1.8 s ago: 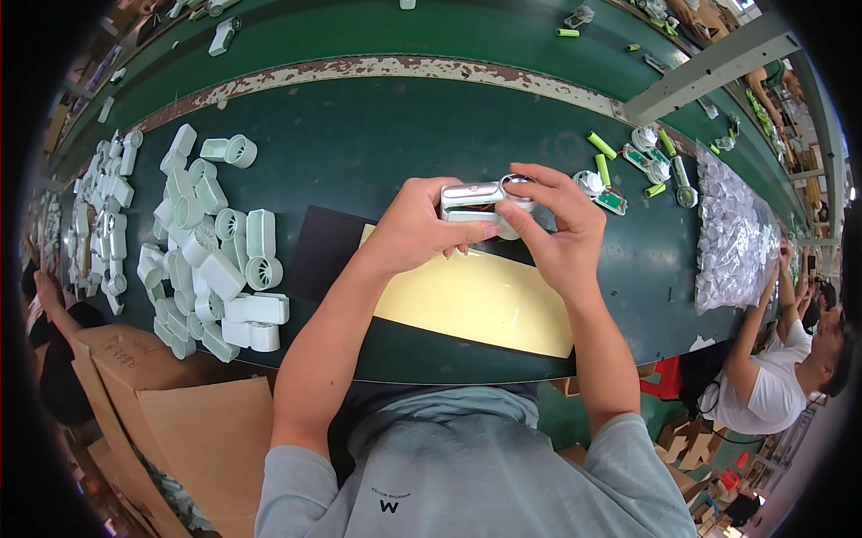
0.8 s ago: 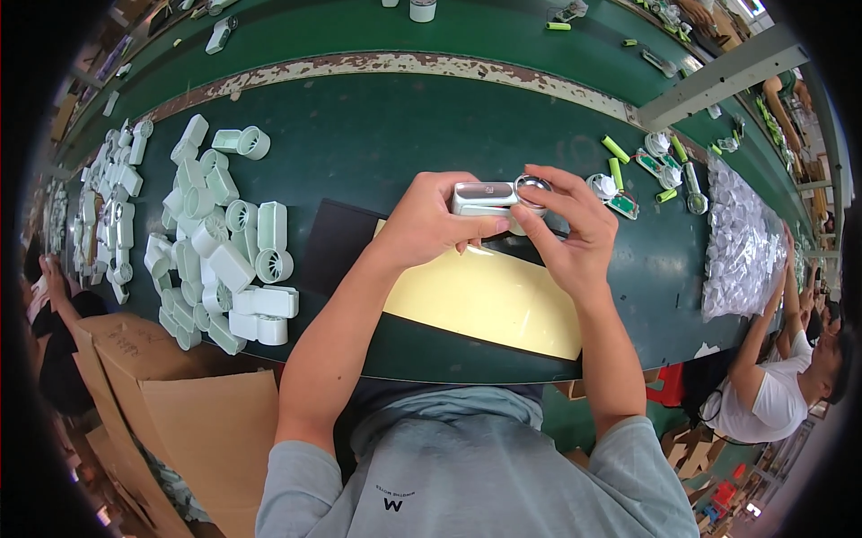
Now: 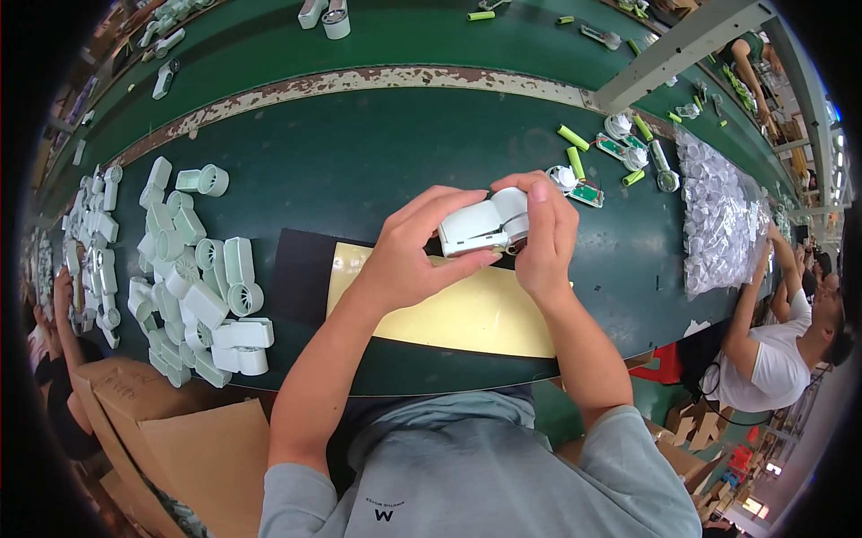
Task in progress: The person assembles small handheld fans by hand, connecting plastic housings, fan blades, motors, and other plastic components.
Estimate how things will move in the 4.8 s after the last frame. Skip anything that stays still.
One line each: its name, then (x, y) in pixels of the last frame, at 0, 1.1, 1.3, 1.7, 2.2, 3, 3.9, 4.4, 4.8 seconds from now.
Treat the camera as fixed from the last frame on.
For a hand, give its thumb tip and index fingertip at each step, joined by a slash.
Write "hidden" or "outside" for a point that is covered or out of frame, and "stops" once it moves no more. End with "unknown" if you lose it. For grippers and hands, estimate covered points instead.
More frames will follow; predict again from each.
mint handheld fan with silver cover: (485, 223) (491, 234) (503, 241) (480, 231) (508, 251) (515, 251) (486, 224) (466, 210) (408, 142)
left hand: (492, 256)/(487, 201) (487, 261)/(483, 214) (499, 271)/(494, 226) (461, 211)/(471, 242) (505, 279)/(498, 232) (490, 249)/(503, 242) (468, 249)/(478, 204) (468, 225)/(474, 190) (385, 159)/(374, 138)
right hand: (537, 182)/(501, 187) (546, 192)/(504, 204) (553, 198)/(510, 212) (546, 198)/(501, 178) (543, 216)/(517, 219) (549, 214)/(522, 215) (525, 208)/(500, 185) (515, 192)/(500, 172) (447, 130)/(449, 134)

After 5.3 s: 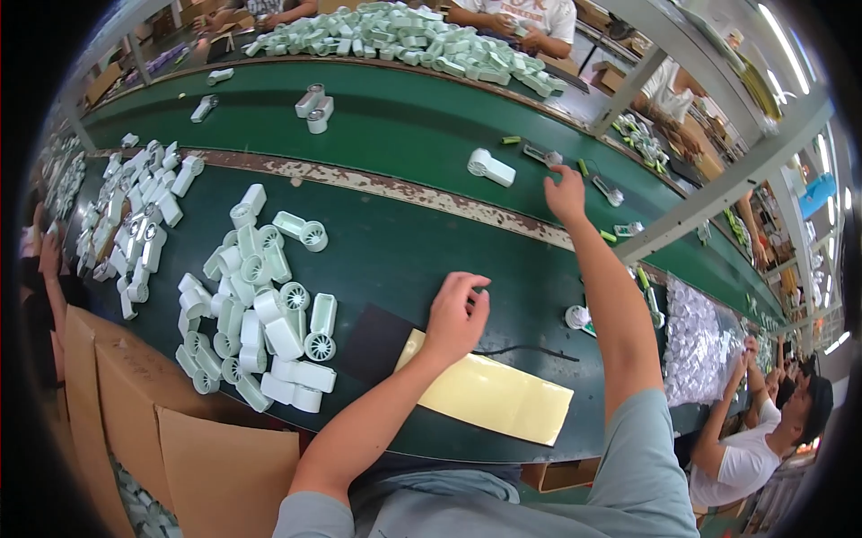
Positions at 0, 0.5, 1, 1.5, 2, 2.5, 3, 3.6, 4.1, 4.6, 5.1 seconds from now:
mint fan housing shell: (322, 327) (322, 327) (322, 327) (377, 293) (450, 249) (526, 302) (517, 300) (531, 331) (481, 261) (431, 233) (423, 235)
silver fan cover with motor and battery: (541, 155) (533, 163) (553, 300) (522, 311) (551, 311) (556, 310) (554, 319) (561, 316) (456, 233) (406, 209) (400, 211)
left hand: (487, 294)/(488, 282) (497, 303)/(498, 291) (511, 296)/(513, 274) (329, 312)/(327, 263) (415, 218)/(412, 219) (494, 286)/(518, 295) (502, 293)/(515, 304) (520, 336)/(529, 314) (473, 262)/(483, 256) (432, 234)/(434, 220) (424, 236)/(425, 222)
right hand: (549, 179)/(555, 167) (536, 174)/(547, 160) (563, 328)/(563, 304) (545, 337)/(554, 315) (576, 342)/(597, 313) (571, 335)/(593, 314) (557, 345)/(578, 326) (571, 346)/(589, 325) (558, 332)/(565, 315) (421, 363)/(429, 336) (406, 336)/(414, 324)

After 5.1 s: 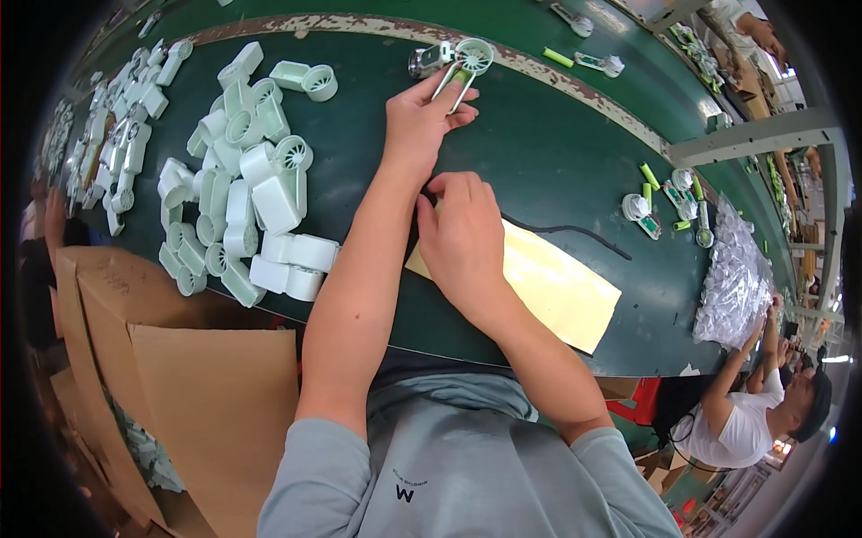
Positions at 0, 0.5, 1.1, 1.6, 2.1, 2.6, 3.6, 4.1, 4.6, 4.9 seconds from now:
mint fan housing shell: (462, 73) (529, 122) (560, 168) (543, 184) (564, 174) (576, 202) (554, 205) (544, 200) (549, 198) (555, 206)
silver fan cover with motor and battery: (430, 59) (508, 96) (543, 128) (548, 136) (559, 135) (591, 177) (572, 185) (553, 185) (559, 186) (565, 188)
small black foam pad: hidden (496, 267) (543, 239) (540, 182) (551, 173) hidden hidden hidden hidden hidden
left hand: (461, 81)/(462, 68) (524, 125)/(531, 115) (538, 176)/(561, 173) (529, 185)/(554, 186) (540, 175)/(564, 160) (566, 201)/(589, 185) (567, 219)/(555, 208) (558, 206)/(554, 178) (548, 193)/(547, 169) (557, 218)/(555, 191)
right hand: (432, 201)/(444, 186) (509, 271)/(512, 258) (547, 256)/(557, 234) (559, 187)/(558, 177) (635, 170)/(637, 146) (618, 181)/(587, 165) (591, 195)/(601, 180) (572, 195)/(586, 169) (568, 196)/(592, 178) (578, 198)/(599, 186)

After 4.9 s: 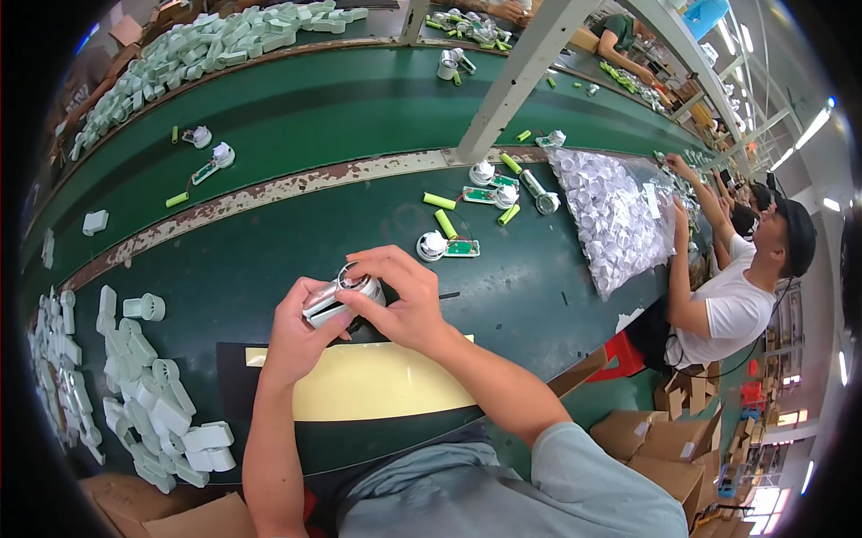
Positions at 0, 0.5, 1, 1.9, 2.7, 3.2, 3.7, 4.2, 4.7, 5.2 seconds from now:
mint fan housing shell: (337, 312) (330, 308) (329, 310) (338, 304) (334, 303) (352, 305) (360, 316) (362, 316) (362, 310) (367, 317)
silver fan cover with motor and battery: (337, 291) (330, 289) (328, 288) (337, 280) (336, 283) (363, 319) (369, 334) (365, 323) (360, 312) (356, 300)
left hand: (352, 316)/(340, 292) (345, 304)/(330, 282) (346, 309)/(333, 284) (353, 302)/(337, 279) (349, 305)/(331, 273) (372, 324)/(352, 289) (385, 338)/(364, 308) (382, 335)/(363, 307) (375, 332)/(363, 299) (352, 302)/(361, 300)
right hand: (347, 295)/(355, 272) (345, 292)/(358, 273) (349, 287)/(359, 272) (357, 278)/(362, 266) (363, 272)/(364, 271) (374, 265)/(364, 276) (391, 273)/(375, 287) (390, 267)/(376, 287) (395, 261)/(376, 277) (383, 291)/(375, 293)

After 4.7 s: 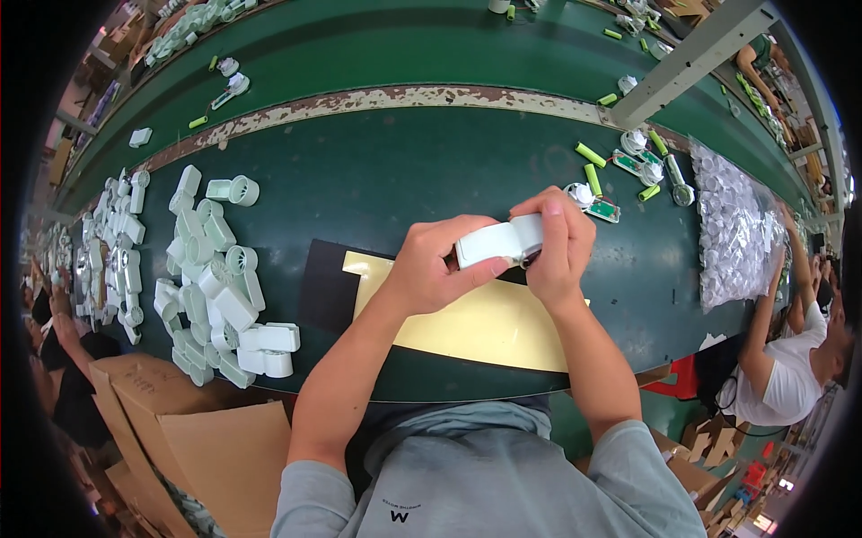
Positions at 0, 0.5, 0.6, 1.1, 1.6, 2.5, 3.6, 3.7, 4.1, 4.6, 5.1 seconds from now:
mint fan housing shell: (498, 242) (505, 252) (510, 246) (513, 264) (514, 264) (498, 227) (449, 158) (437, 158) (415, 141) hidden hidden
silver fan cover with motor and battery: (499, 244) (498, 230) (514, 224) hidden hidden hidden (453, 150) (441, 151) (417, 133) hidden hidden
mint fan housing shell: (232, 190) (232, 190) (232, 190) (232, 190) (232, 190) (232, 190) (232, 190) (232, 190) (232, 190) (232, 190) (245, 172)
silver fan cover with motor and battery: (628, 86) (628, 86) (628, 86) (628, 86) (628, 86) (628, 86) (553, 79) (541, 78) (504, 235) (564, 233) (590, 207)
left hand: (505, 269)/(501, 231) (495, 231)/(496, 232) (512, 267)/(504, 217) (513, 288)/(511, 235) (520, 280)/(520, 237) (503, 249)/(510, 218) (449, 173)/(454, 148) (438, 174)/(442, 149) (413, 154)/(416, 148) (412, 160)/(411, 132) (251, 196)/(244, 166)
right hand: (551, 201)/(522, 212) (537, 228)/(522, 228) (565, 200)/(530, 218) (570, 234)/(532, 226) (555, 219)/(531, 229) (544, 198)/(524, 195) (545, 66)/(569, 58) (537, 59)/(553, 54) (517, 229)/(532, 206) (519, 227)/(533, 207) (568, 190)/(542, 189)

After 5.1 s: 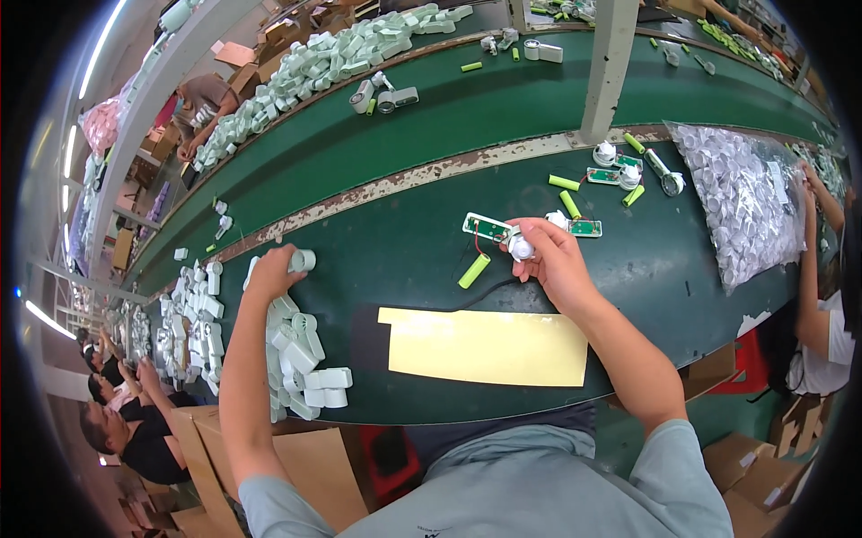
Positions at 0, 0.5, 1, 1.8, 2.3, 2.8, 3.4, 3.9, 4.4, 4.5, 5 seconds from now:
mint fan housing shell: (296, 261) (431, 238) (472, 277) (475, 274) (440, 250) (362, 230) (390, 231) (451, 259) (435, 279) (437, 280) (459, 258)
silver fan cover with motor and battery: (501, 235) (482, 249) (460, 247) (478, 242) (407, 229) (321, 228) (344, 236) (411, 245) (407, 249) (405, 250) (418, 241)
small black foam pad: hidden hidden hidden hidden hidden hidden (445, 357) (443, 356) (446, 272) (449, 272) (464, 256)
yellow backing sheet with black foam: (471, 346) (471, 346) (471, 346) (471, 346) (471, 346) (471, 346) (424, 352) (451, 362) stops
left hand: (305, 278)/(295, 256) (420, 221)/(437, 210) (461, 264)/(492, 255) (466, 272)/(489, 254) (443, 249)/(464, 243) (366, 224)/(380, 216) (397, 230)/(415, 219) (449, 251)/(477, 238) (448, 250)/(473, 269) (451, 256)/(472, 271) (455, 264)/(478, 236)
right hand: (529, 222)/(511, 228) (521, 229)/(499, 237) (508, 252)/(503, 231) (526, 245)/(521, 222) (520, 232)/(517, 209) (394, 329)/(392, 317) (454, 351)/(453, 338) (459, 366)/(444, 349) (458, 267)/(455, 260) (460, 265)/(458, 259) (507, 188)/(497, 171)

